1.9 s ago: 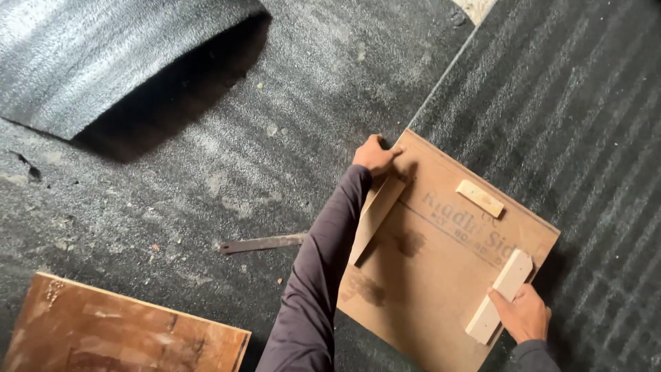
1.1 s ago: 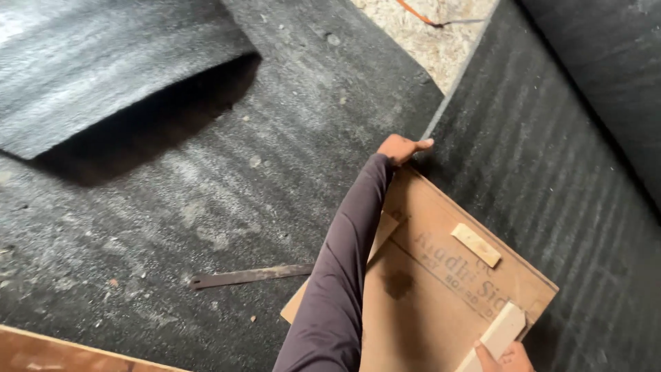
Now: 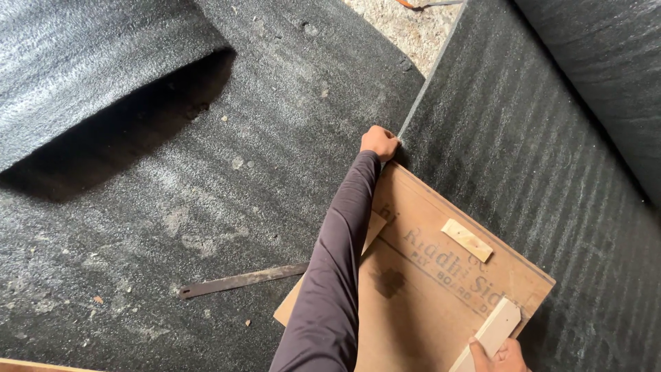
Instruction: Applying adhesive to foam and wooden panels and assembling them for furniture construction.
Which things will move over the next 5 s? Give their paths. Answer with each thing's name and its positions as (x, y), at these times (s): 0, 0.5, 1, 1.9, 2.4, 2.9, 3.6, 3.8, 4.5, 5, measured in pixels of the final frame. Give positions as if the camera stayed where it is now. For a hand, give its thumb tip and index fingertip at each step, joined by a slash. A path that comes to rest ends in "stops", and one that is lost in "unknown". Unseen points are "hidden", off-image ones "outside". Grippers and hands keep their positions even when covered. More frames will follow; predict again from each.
plywood panel with wooden blocks: (421, 284) (416, 279) (428, 281) (424, 282) (422, 282) (419, 288) (428, 289) (431, 282) (407, 295) (406, 292)
large black foam sheet: (532, 176) (518, 163) (516, 151) (525, 173) (523, 181) (523, 177) (505, 176) (504, 168) (580, 241) (493, 195)
left hand: (397, 140)/(396, 140) (386, 165)/(392, 173) (390, 176)/(395, 176) (387, 152)/(379, 159) (376, 154)/(382, 157) (377, 173)/(375, 161) (389, 182)/(383, 161) (388, 186)/(383, 160) (400, 199)/(396, 179) (385, 179)/(376, 156)
right hand: (475, 338)/(489, 339) (467, 334)/(483, 329) (478, 333)/(489, 318) (470, 333)/(494, 334) (471, 332)/(494, 339) (472, 333)/(496, 343) (470, 341)/(493, 353) (473, 337)/(497, 351) (453, 317)/(471, 331) (462, 325)/(478, 337)

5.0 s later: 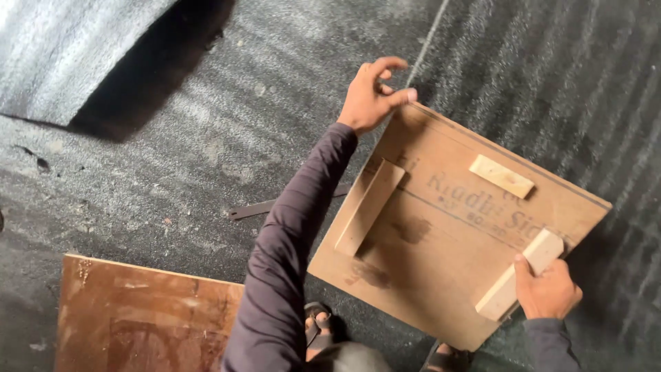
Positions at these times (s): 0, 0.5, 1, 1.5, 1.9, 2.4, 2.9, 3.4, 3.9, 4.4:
plywood panel with wooden blocks: (446, 227) (456, 222) (467, 223) (468, 215) (474, 216) (445, 207) (440, 218) (443, 223) (479, 253) (476, 244)
large black foam sheet: (558, 103) (526, 75) (527, 80) (540, 64) (557, 62) (548, 105) (640, 257) stops
left hand: (412, 102)/(402, 75) (423, 89)/(417, 107) (410, 91)/(409, 105) (414, 105)/(426, 112) (418, 101)/(429, 97) (388, 114)/(380, 102) (407, 323)/(433, 282) (426, 336)/(459, 311) (584, 237)/(609, 177) (569, 200)/(580, 159)
right hand: (518, 260)/(538, 273) (528, 271)/(543, 288) (538, 279)/(554, 292) (538, 265)/(552, 274) (552, 270)/(570, 282) (524, 252)/(544, 257) (515, 244)/(540, 244) (512, 240)/(538, 246) (522, 248)/(553, 238) (579, 323)/(592, 316)

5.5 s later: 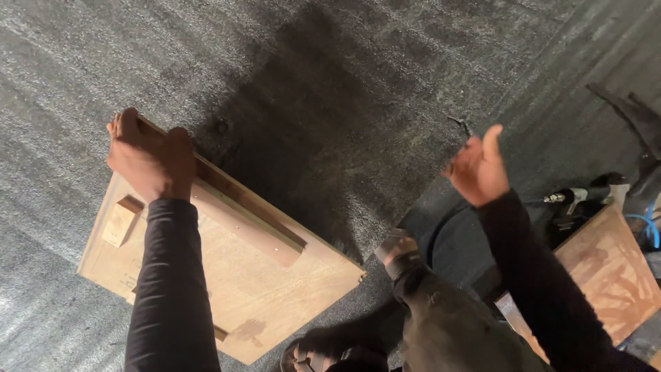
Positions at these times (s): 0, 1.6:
plywood panel with wooden blocks: (212, 248) (184, 291)
small dark scrap: (461, 124) (427, 140)
left hand: (159, 144)/(148, 137) (48, 189)/(32, 160)
right hand: (498, 133)/(470, 151) (425, 140)/(429, 144)

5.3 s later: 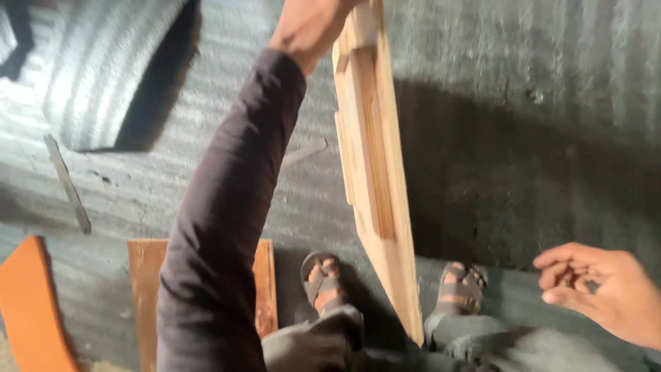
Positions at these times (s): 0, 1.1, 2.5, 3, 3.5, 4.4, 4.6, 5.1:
plywood panel with wooden blocks: hidden (430, 165) hidden hidden (485, 189) (451, 168) stops
large black foam sheet: (506, 124) (506, 124) (503, 73) (435, 53) (403, 51) (413, 60) (419, 51) (608, 120)
right hand: (543, 287)/(542, 263) (466, 97)/(491, 98) unknown

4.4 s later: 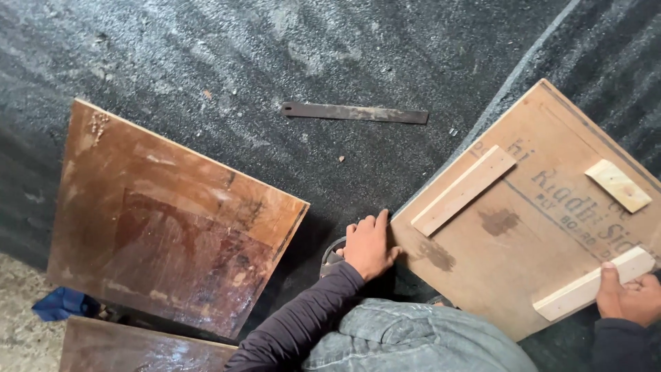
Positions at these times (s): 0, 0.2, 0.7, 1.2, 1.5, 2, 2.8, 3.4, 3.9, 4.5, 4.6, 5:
plywood panel with wooden blocks: (532, 212) (532, 210) (534, 209) (530, 208) (530, 207) (534, 223) (541, 226) (514, 185) (529, 185) (528, 185) (527, 185) (517, 186)
large black foam sheet: (609, 83) (618, 73) outside stops
left hand: (400, 248)/(387, 214) (407, 242)/(389, 217) (470, 180)/(458, 136) (498, 131)/(484, 95) (495, 128)/(483, 93) (523, 154)/(504, 100) (466, 286)/(501, 290) (427, 257)/(463, 257) (426, 267)/(463, 259) (429, 266)/(465, 262) (426, 266)/(462, 261) (432, 263)/(467, 260)
right hand: (609, 275)/(619, 286) (606, 271)/(615, 282) (606, 266)/(622, 286) (602, 261)/(621, 283) (599, 260)/(617, 278) (595, 252)/(619, 270) (601, 245)/(623, 252) (568, 207)/(577, 213) (573, 208)/(580, 215) (569, 206)/(577, 216) (568, 207)/(578, 216) (550, 205)/(568, 209)

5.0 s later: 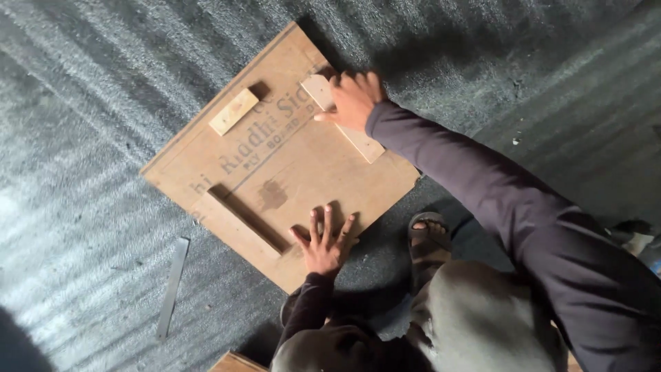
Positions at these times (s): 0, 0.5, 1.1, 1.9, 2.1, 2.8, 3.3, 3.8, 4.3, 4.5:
plywood panel with wooden blocks: (284, 160) (287, 156) (287, 156) (287, 156) (287, 156) (287, 156) (282, 160) (287, 158) (277, 161) (258, 171)
large black foam sheet: (382, 46) (382, 46) (382, 46) (382, 46) (382, 46) (382, 46) (186, 1) outside outside outside
left hand: (355, 235)/(353, 213) (325, 258)/(325, 232) (263, 203)/(213, 182) (247, 177)/(198, 159) (245, 174)/(203, 155) (223, 182)/(173, 174) (183, 173)/(175, 164) (121, 173)/(147, 166) (137, 172)/(157, 158) (145, 206)/(153, 192)
right hand: (321, 118)/(340, 85) (361, 242)/(326, 221) (308, 140)/(290, 89) (223, 129)/(193, 83) (185, 132)/(155, 87) (201, 133)/(171, 85) (367, 139)/(374, 98) (377, 118)/(388, 97) (367, 128)/(376, 101) (355, 144)/(365, 106)

